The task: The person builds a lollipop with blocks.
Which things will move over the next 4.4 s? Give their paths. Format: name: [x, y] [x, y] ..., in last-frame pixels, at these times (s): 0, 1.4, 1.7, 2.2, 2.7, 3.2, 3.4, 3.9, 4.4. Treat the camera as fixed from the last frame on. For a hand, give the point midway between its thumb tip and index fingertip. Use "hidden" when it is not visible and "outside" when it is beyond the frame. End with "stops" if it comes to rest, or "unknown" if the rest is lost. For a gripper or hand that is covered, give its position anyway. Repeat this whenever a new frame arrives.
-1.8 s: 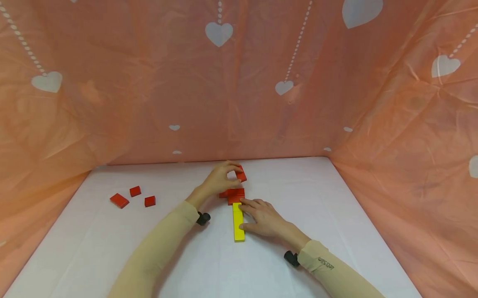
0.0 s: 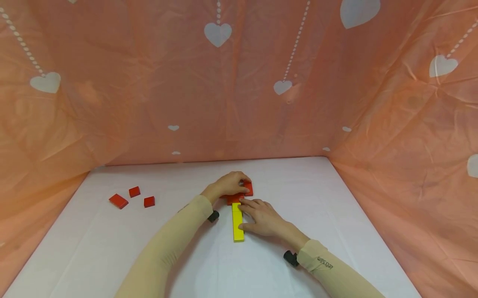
small red square block: [149, 201] [149, 201] [149, 201] [149, 201] [149, 201] [148, 201] [148, 201] [149, 201] [163, 193]
left hand: [248, 188] [245, 186] [232, 179] [185, 182] [149, 198] [146, 205] [146, 205] [147, 204] [161, 196]

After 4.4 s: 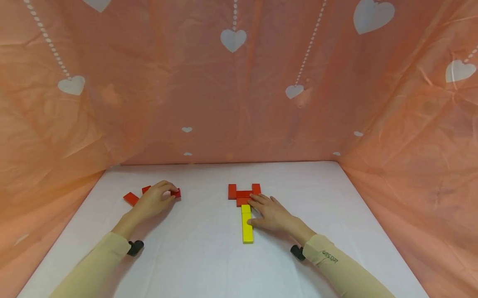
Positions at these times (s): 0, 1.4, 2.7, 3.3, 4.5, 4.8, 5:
small red square block: [176, 193] [235, 182] [241, 187] stops
left hand: [173, 196] [234, 185] [242, 185] [241, 187] [213, 177] [189, 175] [175, 177]

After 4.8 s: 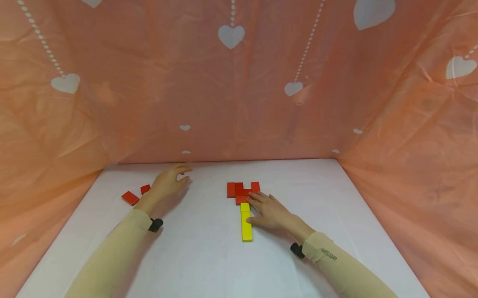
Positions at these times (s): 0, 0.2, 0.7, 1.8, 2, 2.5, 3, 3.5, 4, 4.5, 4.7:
small red square block: [145, 190] [145, 189] [145, 189] [157, 186] [166, 185] [191, 181] [217, 180] [235, 180] [246, 183] stops
left hand: [187, 175] [172, 177] [145, 187] [156, 187] [164, 186] [189, 183] [215, 182] [233, 182] [244, 184] stops

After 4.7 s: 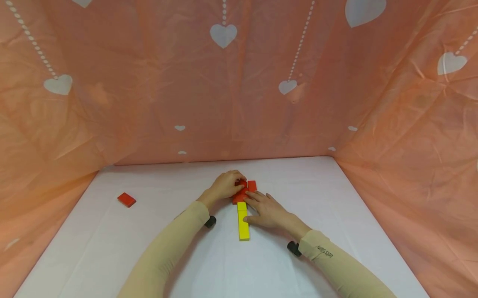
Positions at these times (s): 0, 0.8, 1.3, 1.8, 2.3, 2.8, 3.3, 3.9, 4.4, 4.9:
left hand: [242, 184] [241, 183] [242, 183] [249, 186] [248, 188] [247, 188] [223, 178] [148, 183] [124, 196] [126, 199]

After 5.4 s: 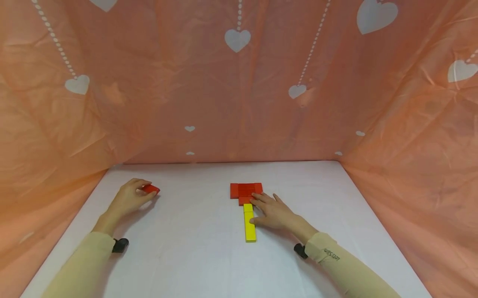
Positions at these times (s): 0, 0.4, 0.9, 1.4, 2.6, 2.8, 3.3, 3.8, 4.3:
red rectangular block: [151, 190] [181, 178] [214, 174] [236, 174] [245, 177] [245, 178] [245, 179] [246, 180] hidden
left hand: [150, 190] [181, 178] [213, 175] [236, 174] [241, 175] [239, 176] [241, 179] [242, 180] unknown

